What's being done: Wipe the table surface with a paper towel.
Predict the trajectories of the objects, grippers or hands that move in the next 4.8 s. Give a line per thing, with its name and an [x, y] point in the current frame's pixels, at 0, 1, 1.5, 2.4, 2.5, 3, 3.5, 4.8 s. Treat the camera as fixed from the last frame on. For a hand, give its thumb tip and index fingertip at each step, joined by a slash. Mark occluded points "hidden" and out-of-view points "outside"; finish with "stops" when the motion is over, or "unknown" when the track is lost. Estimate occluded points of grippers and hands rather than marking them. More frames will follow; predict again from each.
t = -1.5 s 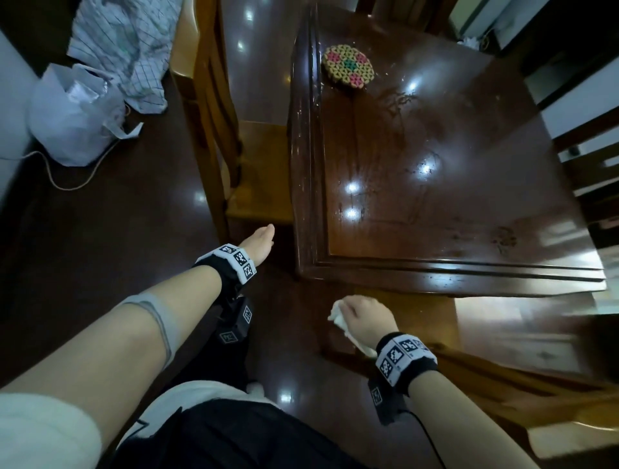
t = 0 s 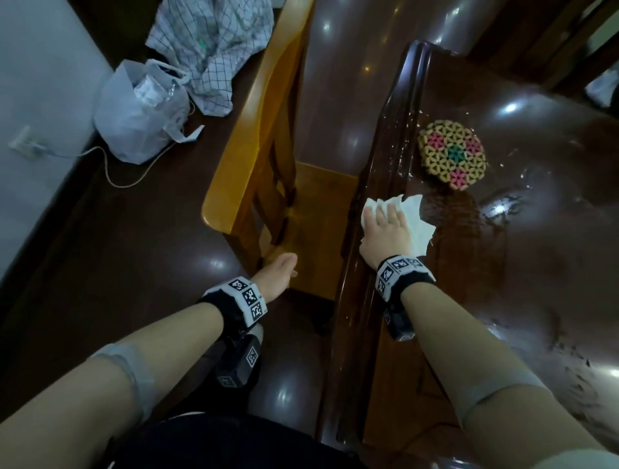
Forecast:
white paper towel: [402, 220] outside outside [334, 235] [343, 203] [386, 160] [381, 165] [384, 265]
round woven trivet with flower pattern: [452, 154] [452, 154] [452, 154] [452, 154] [452, 154] [452, 154] [442, 155] [541, 273]
left hand: [294, 254]/[295, 254] [298, 388]/[298, 370] [318, 444]/[325, 433] [341, 233]/[335, 238] [349, 208]/[336, 206] [391, 171]/[386, 151] [388, 179]/[389, 172] [390, 273]/[384, 266]
right hand: [366, 236]/[369, 205] outside/[309, 466] outside [451, 308]/[443, 292] [464, 290]/[458, 276] [483, 166]/[497, 174] [451, 151]/[474, 164] [480, 288]/[510, 272]

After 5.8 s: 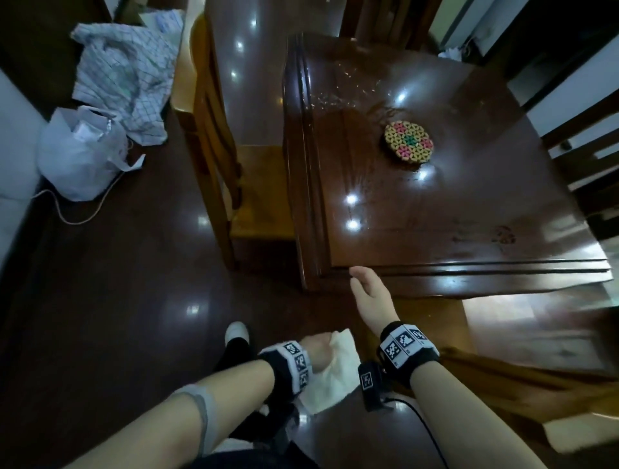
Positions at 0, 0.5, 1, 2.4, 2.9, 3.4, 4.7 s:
white paper towel: [333, 372] [318, 290] [358, 203] [414, 110] [362, 86] [413, 101] [326, 53]
left hand: [338, 338]/[335, 346] [319, 268]/[326, 264] [290, 193]/[290, 192] [289, 80]/[280, 86] [289, 77]/[280, 84] [292, 64]/[282, 81] [273, 77]/[286, 88]
right hand: [353, 279]/[349, 268] [326, 290]/[324, 284] [345, 213]/[358, 207] [404, 114]/[410, 115] [356, 90]/[360, 81] [407, 103]/[416, 100] [324, 50]/[324, 64]

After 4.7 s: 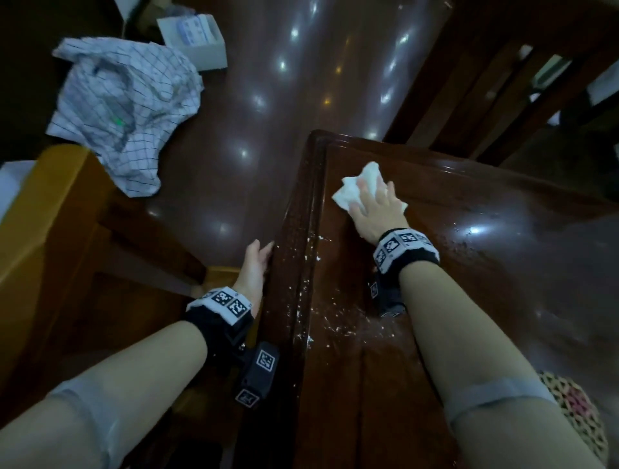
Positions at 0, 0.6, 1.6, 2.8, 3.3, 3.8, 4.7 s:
white paper towel: [365, 191] [313, 271] [302, 221] [273, 304] [313, 297] [311, 297] [381, 302]
left hand: [257, 243]/[281, 247] [274, 281]/[270, 266] [270, 299]/[269, 274] [223, 265]/[235, 267] [252, 287]/[268, 298] [256, 292]/[274, 303] [258, 298]/[282, 308]
right hand: [358, 199]/[359, 197] [309, 290]/[303, 264] [295, 231]/[289, 212] [285, 321]/[250, 298] [319, 307]/[306, 296] [312, 320]/[301, 291] [378, 308]/[387, 288]

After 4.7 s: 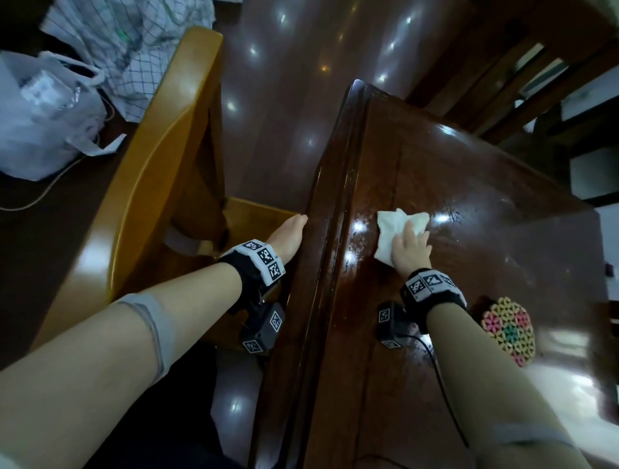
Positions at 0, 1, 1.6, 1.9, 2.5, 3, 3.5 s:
white paper towel: [399, 232] [417, 267] [355, 184] [353, 185] [350, 256] [387, 251] [378, 178]
left hand: [306, 212]/[317, 228] [314, 212]/[306, 205] [314, 206]/[312, 207] [312, 208]/[311, 210] [307, 218]/[314, 231] [307, 210]/[315, 223] [309, 198]/[309, 197]
right hand: [399, 234]/[403, 224] [406, 263]/[410, 242] [349, 190]/[346, 179] [346, 196]/[348, 185] [334, 279]/[332, 264] [389, 236]/[391, 241] [372, 159]/[384, 137]

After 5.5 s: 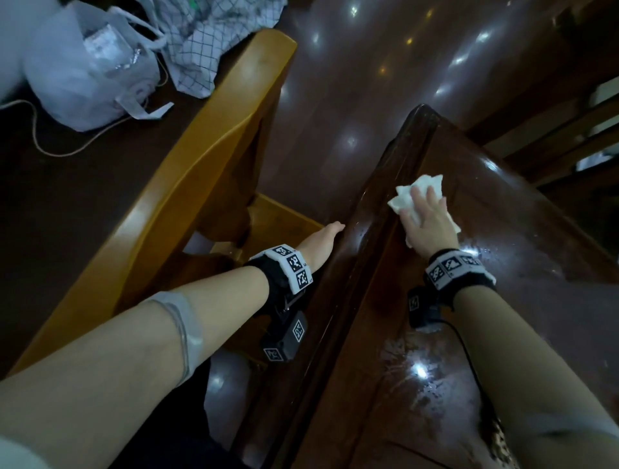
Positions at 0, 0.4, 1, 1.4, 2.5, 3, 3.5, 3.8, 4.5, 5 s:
white paper towel: [421, 200] [396, 216] [321, 386] outside outside outside [421, 454] [483, 375] [405, 311] [481, 340]
left hand: [334, 223]/[342, 224] [334, 229]/[334, 226] [297, 301]/[300, 299] [253, 399]/[256, 383] [245, 437]/[253, 396] [281, 407]/[290, 364] [351, 287]/[339, 256] [396, 222]/[377, 193] [371, 219]/[359, 196] [358, 223]/[348, 205]
right hand: [402, 210]/[413, 189] [376, 229]/[372, 219] [300, 430]/[295, 398] outside outside outside [400, 436]/[426, 426] [478, 364]/[491, 358] [399, 321]/[392, 300] [466, 343]/[477, 325]

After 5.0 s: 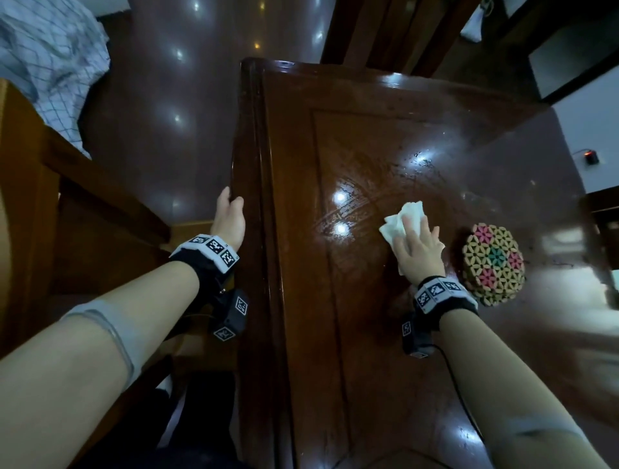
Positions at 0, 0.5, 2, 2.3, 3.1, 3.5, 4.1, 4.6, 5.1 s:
white paper towel: [408, 228] [343, 233] [291, 452] outside outside outside [270, 283] [250, 197] [260, 302]
left hand: [237, 197]/[227, 187] [234, 208]/[234, 204] [224, 374]/[219, 345] [213, 439]/[210, 400] outside outside [279, 293]/[263, 282] [256, 202]/[243, 209] [266, 305]/[245, 326]
right hand: [397, 238]/[400, 218] [342, 243]/[337, 219] outside/[270, 441] outside outside outside [338, 330]/[341, 311] [358, 274]/[361, 259] [358, 362]/[354, 344]

